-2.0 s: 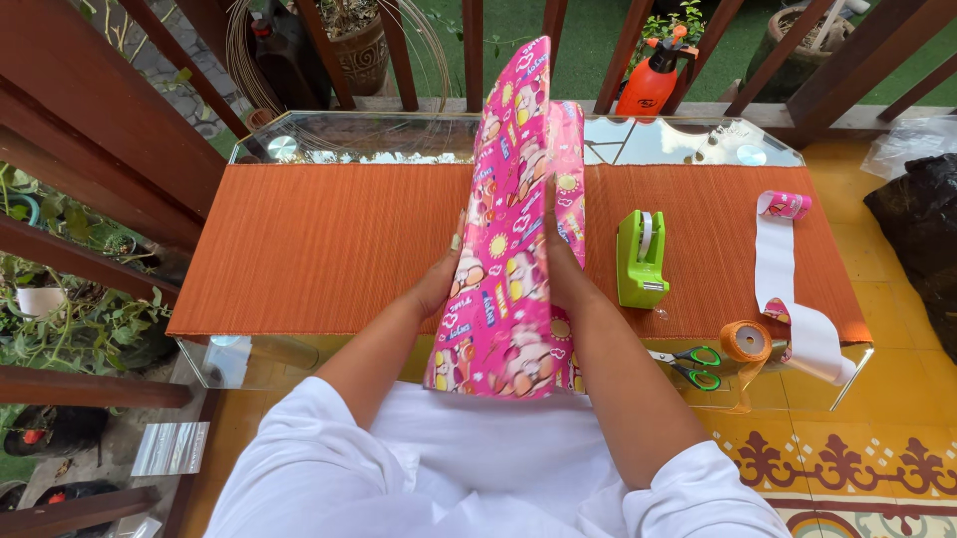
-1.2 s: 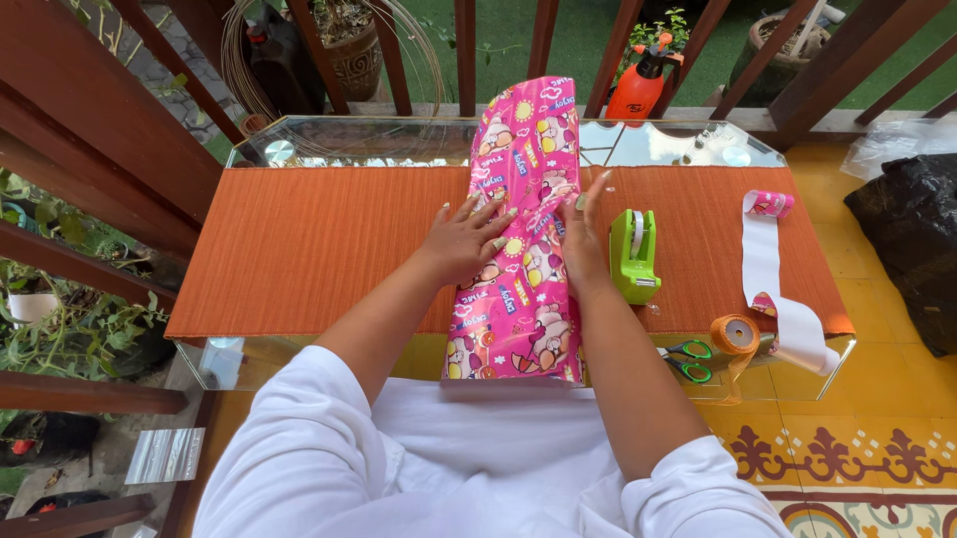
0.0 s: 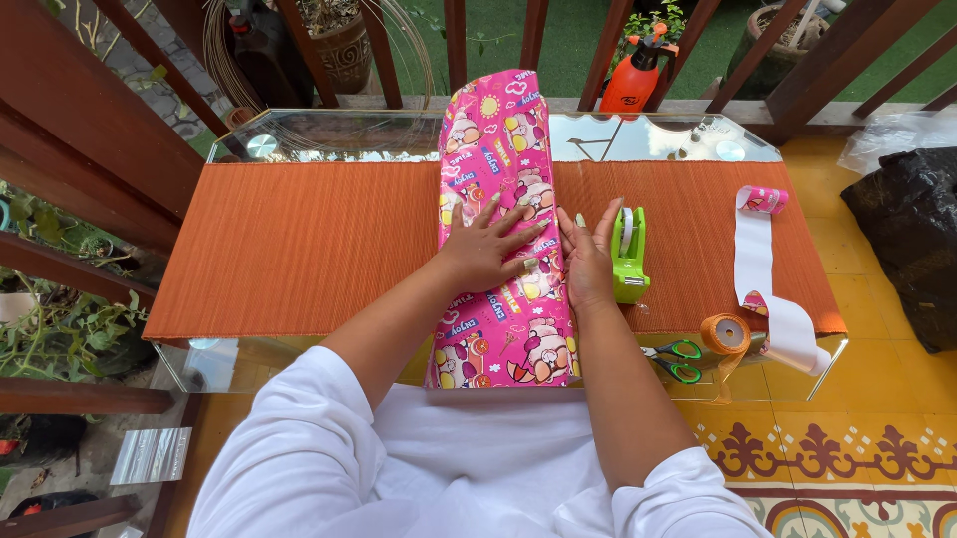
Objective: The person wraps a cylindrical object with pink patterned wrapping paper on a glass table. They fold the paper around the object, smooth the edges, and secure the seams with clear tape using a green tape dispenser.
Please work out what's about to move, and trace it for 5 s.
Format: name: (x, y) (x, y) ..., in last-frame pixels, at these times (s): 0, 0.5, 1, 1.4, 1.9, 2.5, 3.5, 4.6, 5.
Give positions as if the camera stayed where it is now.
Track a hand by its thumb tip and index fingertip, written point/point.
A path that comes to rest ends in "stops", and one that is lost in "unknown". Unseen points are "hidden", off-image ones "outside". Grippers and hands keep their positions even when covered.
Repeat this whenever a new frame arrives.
left hand: (530, 265)/(540, 225) (547, 282)/(546, 218) (549, 270)/(539, 206) (545, 272)/(543, 206) (539, 298)/(546, 205) (531, 309)/(551, 214) unknown
right hand: (582, 222)/(616, 201) (612, 209)/(599, 201) (619, 206)/(600, 213) (592, 216)/(577, 226) (565, 264)/(565, 233) (555, 329)/(581, 224) (583, 286)/(567, 306) (566, 313)/(565, 302) (564, 315)/(565, 304)

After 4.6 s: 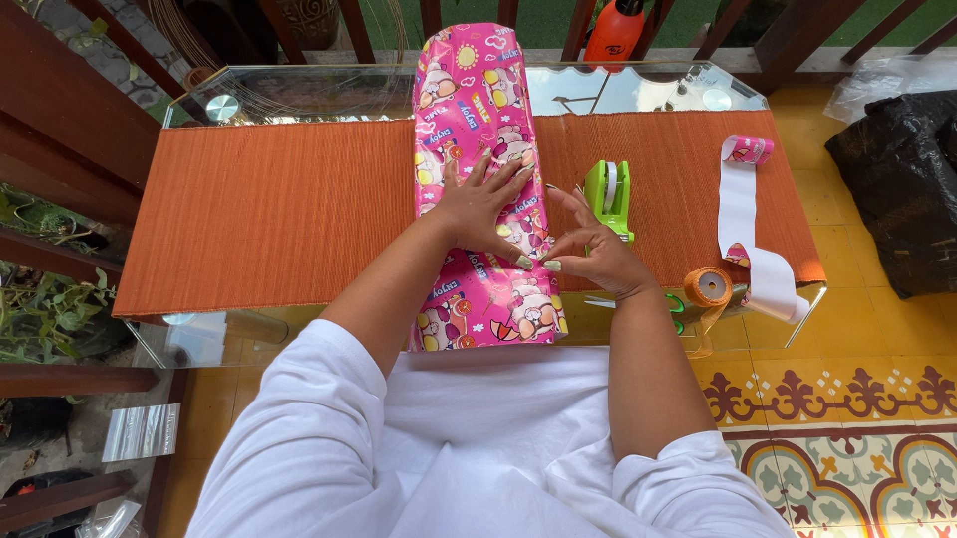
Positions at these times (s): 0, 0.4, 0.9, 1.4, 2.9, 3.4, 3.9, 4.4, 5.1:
right hand: (549, 269)/(547, 259) (547, 271)/(547, 260) (547, 269)/(544, 244) (549, 256)/(547, 245) (546, 254)/(552, 245) (543, 251)/(554, 239) (539, 227)/(560, 218) (545, 239)/(564, 212) (643, 188)/(644, 191)

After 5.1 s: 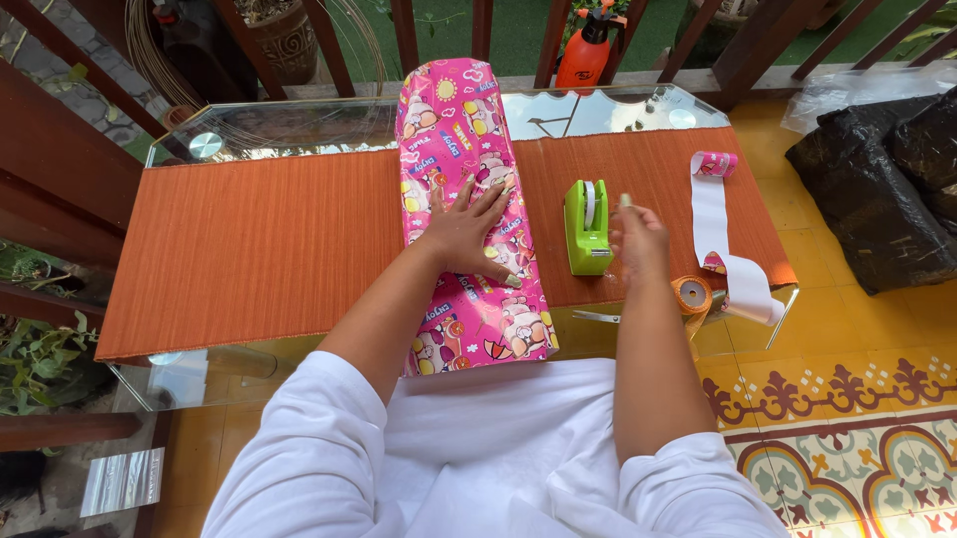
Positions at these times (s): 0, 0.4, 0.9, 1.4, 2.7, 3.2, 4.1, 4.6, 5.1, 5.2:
left hand: (507, 292)/(505, 194) (524, 236)/(514, 194) (566, 221)/(586, 203) (561, 221)/(612, 197) (567, 220)/(604, 189) (561, 222)/(609, 190) (565, 225)/(613, 191) (561, 226)/(614, 191) (554, 229)/(614, 192) (554, 229)/(615, 192)
right hand: (617, 206)/(618, 209) (617, 222)/(614, 238) (598, 235)/(602, 239) (607, 237)/(605, 236) (614, 243)/(614, 244) (612, 259)/(613, 262) (603, 265)/(608, 279) stops

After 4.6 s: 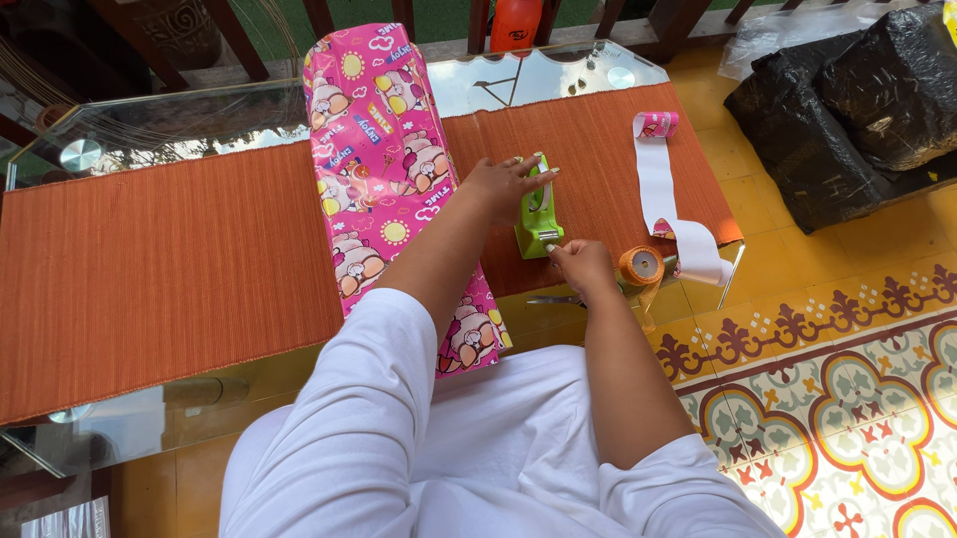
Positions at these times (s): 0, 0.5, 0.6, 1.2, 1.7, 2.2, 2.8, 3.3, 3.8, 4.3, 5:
pink patterned paper-wrapped package: (395, 199) (395, 199) (395, 199) (395, 199) (398, 212) stops
piece of clear tape: hidden hidden hidden (562, 241) (540, 227) (504, 214) (464, 200) (467, 209) stops
left hand: (506, 216)/(557, 173) (498, 220)/(557, 174) (498, 221)/(557, 174) (531, 183)/(563, 153) (402, 141)/(386, 110) (444, 209)/(441, 169) (444, 180)/(458, 185) (464, 195)/(465, 195) (465, 194)/(466, 192) (465, 196)/(467, 192) (466, 201)/(464, 199)
right hand: (549, 247)/(559, 265) (556, 246)/(565, 258) (555, 249)/(563, 260) (560, 243)/(563, 247) (541, 234)/(547, 224) (449, 242)/(504, 186) (471, 240)/(472, 207) (474, 233)/(469, 228) (474, 224)/(476, 229) (472, 219)/(472, 219) (464, 229)/(469, 230)

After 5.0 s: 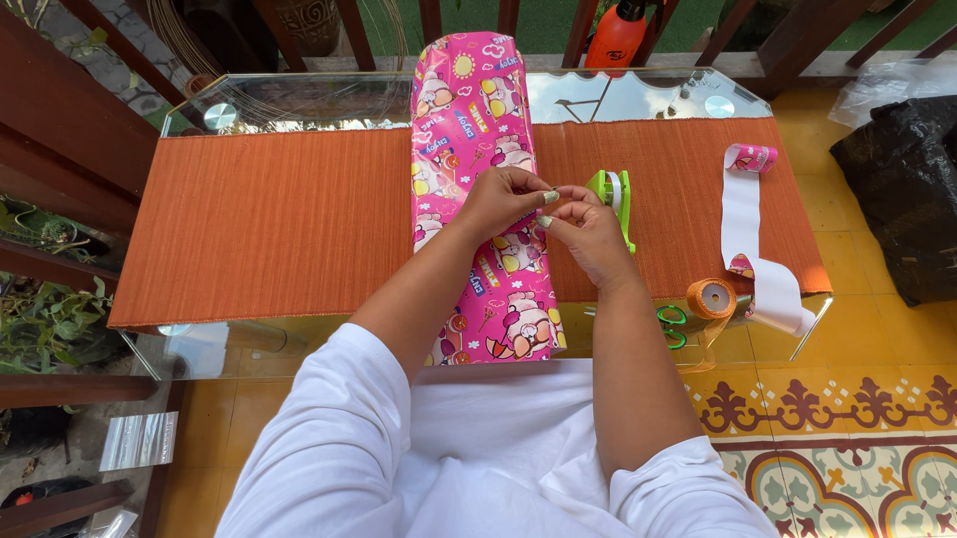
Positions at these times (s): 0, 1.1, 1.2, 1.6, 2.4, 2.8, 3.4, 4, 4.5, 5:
piece of clear tape: (546, 209) (543, 215) (542, 215) (542, 211) (541, 210) (540, 209) (532, 201) (528, 185) hidden hidden
left hand: (549, 197)/(548, 195) (545, 200)/(544, 195) (544, 200)/(543, 193) (541, 198)/(539, 190) (536, 199)/(533, 195) (537, 200)/(532, 194) (520, 166)/(527, 149) (520, 165)/(523, 145) (475, 213)/(427, 164) (508, 215)/(496, 171)
right hand: (543, 223)/(547, 225) (543, 231)/(558, 222) (543, 230)/(563, 218) (539, 228)/(560, 215) (540, 219)/(551, 198) (537, 218)/(551, 198) (538, 214)/(552, 191) (531, 192)/(549, 182) (539, 211)/(545, 194) (543, 245)/(540, 221)

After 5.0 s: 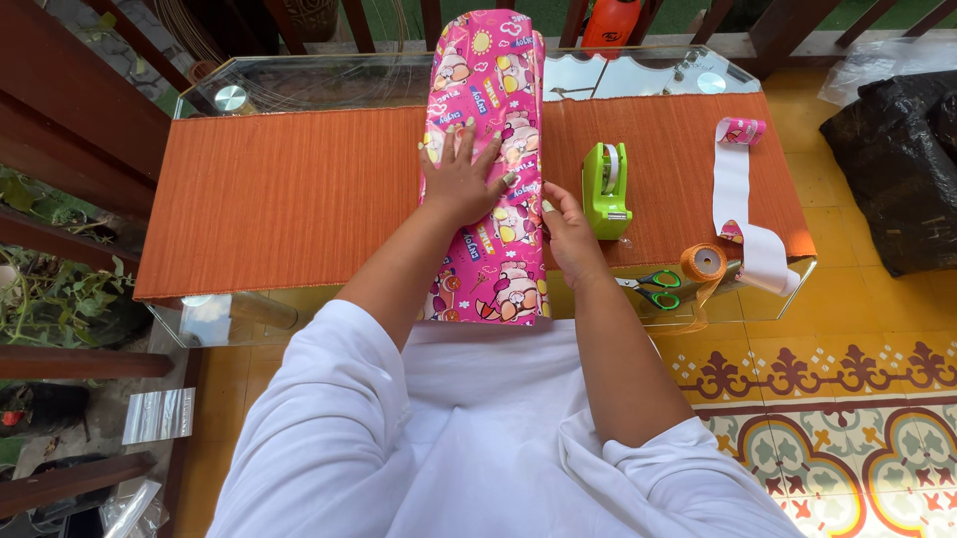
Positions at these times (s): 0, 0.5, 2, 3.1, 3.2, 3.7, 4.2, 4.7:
left hand: (508, 180)/(496, 138) (542, 154)/(525, 108) (558, 151)/(587, 134) (590, 189)/(627, 152) (591, 192)/(630, 156) (579, 192)/(633, 163) (605, 190)/(637, 160) (609, 192)/(635, 159)
right hand: (542, 208)/(540, 187) (551, 180)/(540, 170) (628, 184)/(629, 203) (637, 184)/(641, 188) (637, 185)/(640, 188) (628, 184)/(624, 178) (639, 182)/(625, 193) (613, 196)/(615, 193)

